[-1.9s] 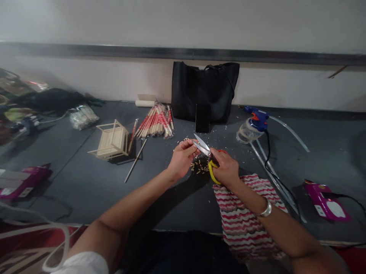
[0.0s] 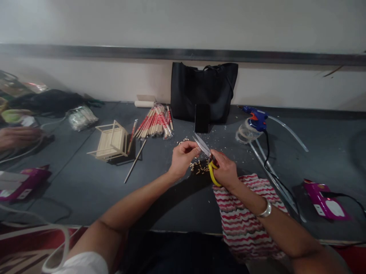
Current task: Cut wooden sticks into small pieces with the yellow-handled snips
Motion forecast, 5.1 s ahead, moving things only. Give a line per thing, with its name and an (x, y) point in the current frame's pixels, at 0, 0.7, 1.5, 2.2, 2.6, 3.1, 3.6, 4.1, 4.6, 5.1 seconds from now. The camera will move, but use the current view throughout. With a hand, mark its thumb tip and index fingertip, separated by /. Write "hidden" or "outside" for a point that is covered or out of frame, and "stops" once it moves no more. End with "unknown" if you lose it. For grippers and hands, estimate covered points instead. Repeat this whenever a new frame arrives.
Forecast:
yellow-handled scissors: (211, 160) (219, 153) (216, 153) (213, 160) (211, 162) (211, 163) (216, 157) (211, 159) stops
left hand: (203, 148)/(199, 148) (186, 145)/(187, 147) (193, 154)/(192, 155) (200, 146)/(197, 146) (202, 148)/(200, 149) (202, 148)/(199, 149) (201, 144)/(199, 148) (201, 145)/(200, 149) (202, 145)/(199, 148) (201, 144)/(199, 151)
right hand: (212, 161)/(206, 152) (215, 153)/(214, 146) (212, 155)/(212, 147) (209, 159)/(206, 148) (209, 163)/(205, 150) (211, 164)/(205, 151) (211, 157)/(209, 150) (209, 159)/(207, 149) (209, 160)/(206, 149) (211, 162)/(206, 151)

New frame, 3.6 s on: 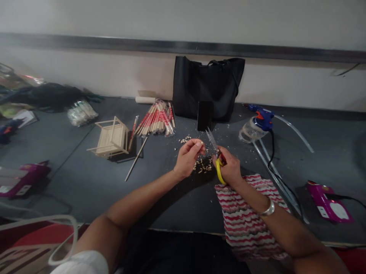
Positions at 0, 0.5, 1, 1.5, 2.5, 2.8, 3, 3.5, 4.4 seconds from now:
left hand: (204, 143)/(202, 147) (204, 143)/(202, 147) (205, 144)/(202, 146) (204, 143)/(201, 149) (198, 157)/(202, 158) (199, 161)/(202, 162) (199, 161)/(200, 162) (207, 171)/(207, 170) (209, 170)/(210, 168)

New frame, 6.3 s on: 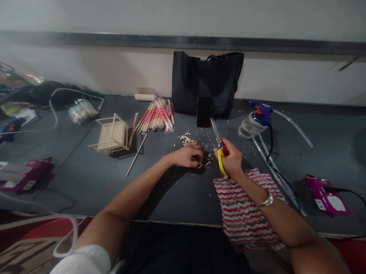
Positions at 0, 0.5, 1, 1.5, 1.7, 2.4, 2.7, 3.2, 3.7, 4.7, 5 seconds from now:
yellow-handled scissors: (220, 148) (219, 148) (213, 153) stops
small wooden stick piece: hidden hidden (202, 143) (198, 141) (198, 141) (197, 141) (198, 142) (198, 142) (201, 141) (199, 136) (197, 137)
left hand: (197, 162)/(199, 164) (200, 163)/(200, 165) (204, 142)/(200, 144) (203, 142)/(199, 142) (203, 142)/(199, 141) (204, 143)/(199, 141) (204, 143)/(199, 142) (204, 143)/(198, 143) (204, 141)/(200, 141) (200, 138)/(198, 137) (200, 138)/(198, 137)
right hand: (215, 148)/(216, 141) (214, 148)/(215, 141) (211, 153)/(208, 144) (212, 158)/(207, 145) (213, 158)/(207, 144) (211, 158)/(206, 145) (211, 158)/(206, 146) (212, 159)/(206, 146) stops

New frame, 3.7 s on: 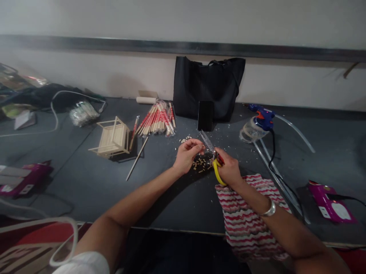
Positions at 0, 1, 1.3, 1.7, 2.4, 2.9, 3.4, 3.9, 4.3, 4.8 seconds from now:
small wooden stick piece: (203, 145) (201, 140) (198, 142) (198, 143) (197, 144) (200, 141) (189, 137) hidden hidden hidden
left hand: (205, 146)/(201, 146) (202, 143)/(200, 141) (202, 142)/(199, 142) (202, 143)/(197, 141) (204, 145)/(195, 143) (202, 142)/(195, 139) (190, 139)/(188, 137) (190, 146)/(194, 146) (194, 169)/(197, 171) (191, 168)/(192, 171)

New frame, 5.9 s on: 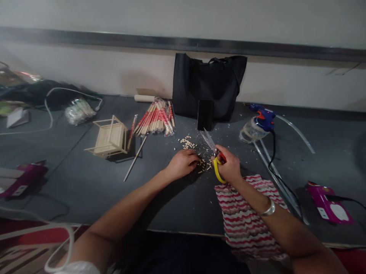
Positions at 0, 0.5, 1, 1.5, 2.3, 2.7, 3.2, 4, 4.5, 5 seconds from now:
small wooden stick piece: hidden hidden hidden (200, 158) (196, 148) (197, 149) (199, 148) (197, 146) (197, 149) (198, 151)
left hand: (194, 162)/(197, 164) (193, 163)/(195, 165) (192, 164)/(194, 165) (198, 159)/(199, 159) (203, 150)/(198, 147) (203, 150)/(199, 148) (203, 149)/(198, 149) (201, 145)/(198, 144) (203, 146)/(199, 146) (204, 148)/(201, 148)

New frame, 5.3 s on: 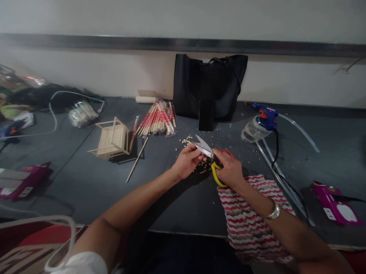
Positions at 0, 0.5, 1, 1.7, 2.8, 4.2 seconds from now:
yellow-handled scissors: (214, 160) (219, 155) (220, 155) (218, 154) (214, 161) (214, 160)
left hand: (205, 149)/(202, 148) (202, 144)/(199, 146) (188, 146)/(191, 147) (190, 161)/(191, 163) (208, 149)/(203, 148) (208, 149)/(203, 148)
right hand: (215, 163)/(209, 150) (216, 157)/(214, 148) (216, 155)/(215, 147) (215, 156)/(213, 147) (213, 162)/(209, 150) (213, 163)/(209, 150)

